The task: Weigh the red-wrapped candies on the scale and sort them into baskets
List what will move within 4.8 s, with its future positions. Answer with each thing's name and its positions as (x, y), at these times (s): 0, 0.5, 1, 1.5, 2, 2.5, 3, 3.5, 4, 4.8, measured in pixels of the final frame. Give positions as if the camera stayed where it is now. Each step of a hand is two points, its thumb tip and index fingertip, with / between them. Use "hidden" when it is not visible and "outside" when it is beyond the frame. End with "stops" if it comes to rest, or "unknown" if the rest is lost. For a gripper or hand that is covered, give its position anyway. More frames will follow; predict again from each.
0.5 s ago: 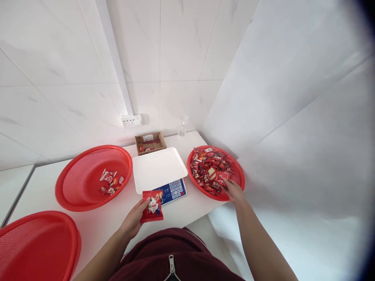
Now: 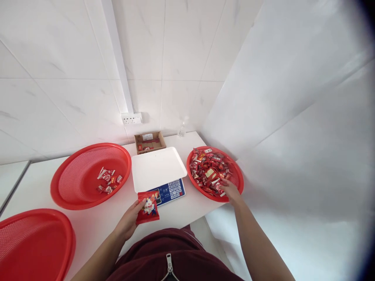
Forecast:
large red snack packet: (148, 207) (157, 200) (153, 205) (148, 202) (142, 204) (143, 205) (146, 205) (147, 206) (144, 207) (140, 211)
red and white wrapped candy: hidden hidden hidden (225, 177) (174, 172) (164, 171) stops
narrow red wrapped candy: hidden hidden hidden hidden hidden hidden hidden hidden (218, 173) (158, 178)
left hand: (148, 200)/(150, 199) (156, 194)/(159, 194) (152, 198)/(154, 198) (148, 195)/(151, 195) (139, 198)/(144, 197) (142, 198)/(145, 197) (147, 197)/(149, 198) (148, 198)/(150, 199) (145, 199)/(146, 200) (140, 203)/(142, 203)
right hand: (219, 185)/(219, 179) (209, 194)/(206, 190) (218, 184)/(216, 184) (219, 178)/(221, 177) (169, 171)/(169, 166) (174, 173)/(173, 168) (204, 189)/(211, 178) (200, 183)/(198, 176) (216, 171)/(214, 170) (181, 172)/(182, 166)

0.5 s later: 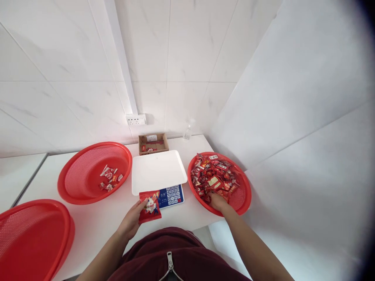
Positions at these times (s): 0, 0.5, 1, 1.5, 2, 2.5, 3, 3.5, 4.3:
large red snack packet: (150, 205) (146, 209) (142, 206) (135, 207) (135, 208) (139, 208) (139, 209) (137, 210) (132, 214)
red and white wrapped candy: hidden hidden (229, 187) (173, 177) (163, 174) stops
narrow red wrapped candy: hidden hidden hidden hidden hidden hidden hidden (219, 183) (153, 182)
left hand: (150, 199)/(153, 198) (146, 202)/(149, 202) (142, 199)/(145, 198) (132, 200)/(138, 200) (135, 201)/(139, 200) (141, 201)/(143, 201) (141, 202)/(143, 203) (138, 202)/(140, 203) (133, 206)/(136, 206)
right hand: (209, 204)/(206, 199) (220, 195)/(219, 194) (222, 189)/(224, 187) (167, 175)/(168, 170) (172, 178)/(173, 172) (205, 197)/(214, 187) (201, 191)/(199, 183) (218, 180)/(217, 178) (180, 178)/(181, 171)

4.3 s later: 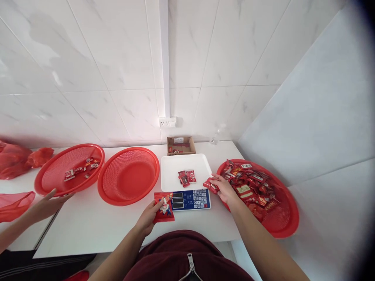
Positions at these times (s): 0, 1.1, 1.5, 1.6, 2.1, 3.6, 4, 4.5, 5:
large red snack packet: (164, 207) (164, 206) (160, 208) (161, 208) (162, 207) (166, 208) (163, 210) (173, 210) (222, 213)
bright red wrapped candy: (211, 186) (206, 170) (202, 166) (203, 167) (203, 177) (198, 177) stops
left hand: (165, 199)/(167, 200) (165, 199)/(167, 199) (162, 200)/(164, 201) (162, 200)/(164, 201) (164, 199)/(166, 200) (167, 201)/(169, 201) (164, 202)/(166, 202) (176, 208)/(179, 202) (175, 205)/(177, 196)
right hand: (210, 180)/(211, 174) (206, 166)/(208, 164) (202, 162)/(205, 161) (203, 163)/(206, 163) (203, 176)/(203, 170) (242, 188)/(238, 180) (198, 176)/(198, 169) (194, 204)/(191, 199) (223, 197)/(217, 202)

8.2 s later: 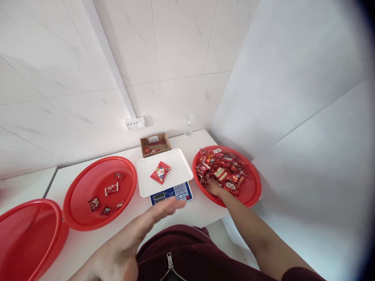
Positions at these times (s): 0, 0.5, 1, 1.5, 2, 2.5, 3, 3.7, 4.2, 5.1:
square red wrapped candy: hidden hidden hidden hidden (215, 182) (161, 209) (142, 215) (144, 215) (143, 214) (155, 188)
oblong red wrapped candy: hidden hidden hidden hidden hidden (178, 177) (173, 176) (170, 174) stops
small red wrapped candy: hidden hidden hidden hidden hidden hidden (179, 179) (171, 183) stops
left hand: (155, 226)/(161, 198) (141, 208)/(156, 196) (147, 211)/(160, 201) (149, 209)/(159, 200) (169, 201)/(173, 194) (162, 204)/(163, 202) (142, 210)/(142, 210) (143, 211)/(144, 210) (143, 210)/(143, 210) (151, 209)/(151, 205)
right hand: (203, 184)/(206, 176) (214, 186)/(213, 179) (207, 191)/(211, 180) unknown

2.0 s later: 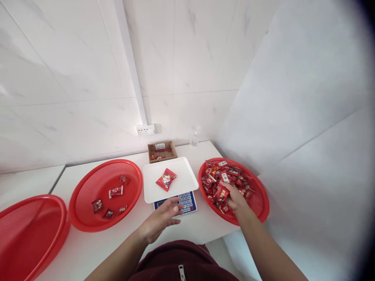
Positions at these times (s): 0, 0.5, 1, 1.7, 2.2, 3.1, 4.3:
square red wrapped candy: (221, 194) (167, 215) (147, 220) (149, 220) (149, 219) (161, 193) (161, 193)
oblong red wrapped candy: hidden (185, 184) (180, 183) (177, 181) stops
small red wrapped candy: hidden hidden (185, 187) (177, 191) stops
left hand: (178, 206)/(181, 201) (169, 209)/(169, 209) (148, 214)/(147, 214) (149, 215)/(149, 215) (149, 215)/(149, 215) (157, 214)/(156, 211) (150, 228)/(149, 226)
right hand: (219, 182)/(219, 180) (179, 188)/(184, 186) (182, 178)/(187, 179) (185, 176)/(189, 177) (186, 175)/(187, 176) (209, 193)/(208, 191) (213, 205)/(214, 202)

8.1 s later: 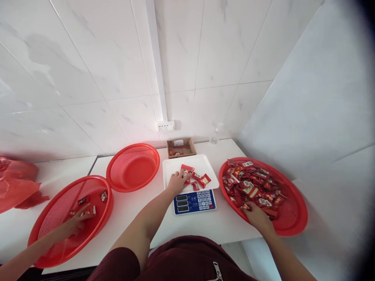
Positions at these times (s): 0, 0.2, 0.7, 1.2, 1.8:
large red snack packet: (186, 173) (182, 171) (145, 165) (145, 165) hidden
square red wrapped candy: (180, 183) (170, 182) (143, 177) (143, 177) hidden
left hand: (189, 182)/(190, 173) (184, 179)/(186, 172) (167, 168)/(162, 160) (206, 193)/(207, 184) (157, 168)/(151, 161)

